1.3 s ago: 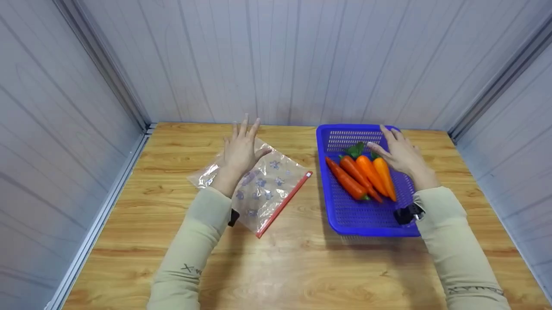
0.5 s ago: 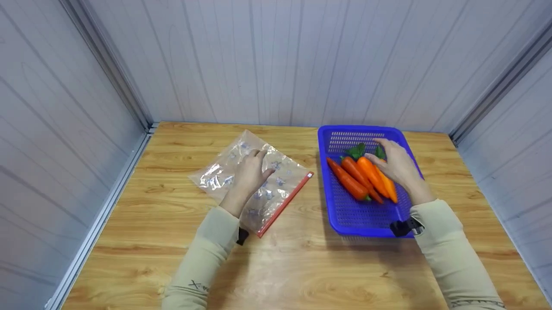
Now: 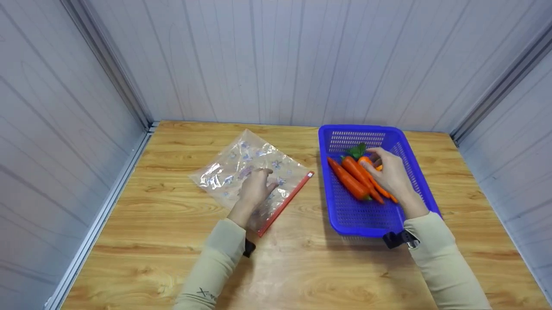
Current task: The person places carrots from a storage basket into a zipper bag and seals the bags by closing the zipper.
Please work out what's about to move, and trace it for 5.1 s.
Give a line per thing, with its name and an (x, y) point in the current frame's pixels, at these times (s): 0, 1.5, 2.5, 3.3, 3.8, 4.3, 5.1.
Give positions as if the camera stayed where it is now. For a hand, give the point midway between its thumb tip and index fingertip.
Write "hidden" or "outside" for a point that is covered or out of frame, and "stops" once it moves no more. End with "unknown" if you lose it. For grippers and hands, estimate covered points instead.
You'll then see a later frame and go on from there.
clear zipper bag with red seal: (254, 181) (253, 181) (257, 182) (260, 195) (262, 196) (260, 196) (261, 191)
left hand: (272, 176) (281, 203) (282, 203) (289, 197) (292, 196) (286, 190) (264, 174)
right hand: (361, 155) (337, 182) (319, 190) (303, 189) (302, 185) (305, 188) (307, 190)

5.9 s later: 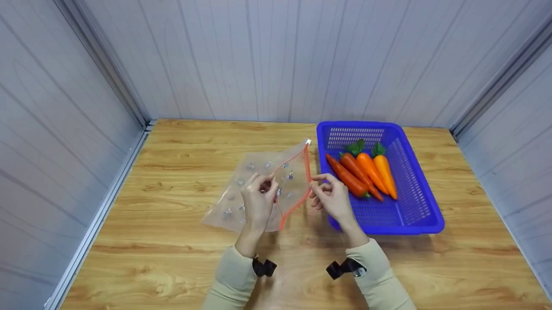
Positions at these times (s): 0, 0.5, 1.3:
right hand: (309, 179) (329, 157) (348, 146)

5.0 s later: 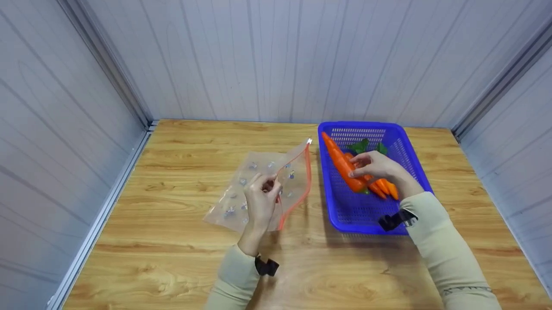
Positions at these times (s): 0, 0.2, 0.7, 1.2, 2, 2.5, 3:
red-orange carrot with short stem: (342, 164) (343, 170) (342, 185) (331, 191) (315, 181) (266, 189) (266, 189)
right hand: (347, 168) (349, 174) (348, 190) (337, 193) (320, 173) (318, 159) (338, 151)

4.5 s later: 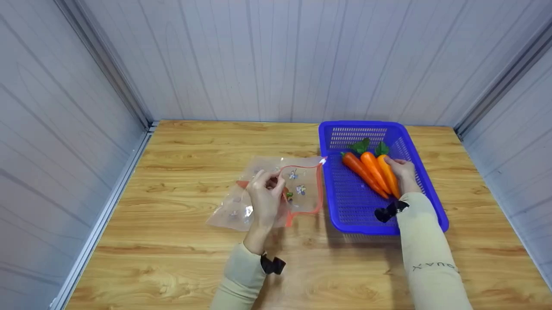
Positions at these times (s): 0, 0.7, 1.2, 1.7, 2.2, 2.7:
light orange carrot with green leaves: (390, 175) (383, 181) (377, 183) (374, 183) (376, 176) (374, 166)
right hand: (386, 158) (380, 168) (373, 172) (371, 173) (375, 166) (377, 153)

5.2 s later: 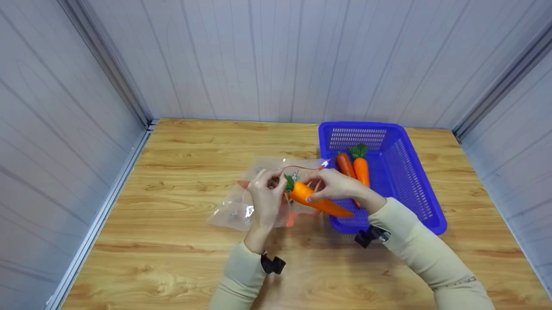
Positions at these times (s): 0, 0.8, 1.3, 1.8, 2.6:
light orange carrot with green leaves: (317, 200) (291, 197) (263, 202) stops
right hand: (300, 191) (285, 196) (287, 192) (307, 174) (343, 142)

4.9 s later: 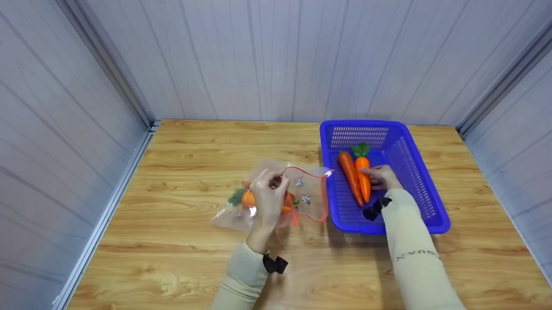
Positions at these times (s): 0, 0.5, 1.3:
orange carrot with green leaves: (364, 177) (365, 176) (362, 161)
right hand: (363, 170) (364, 169) (360, 152)

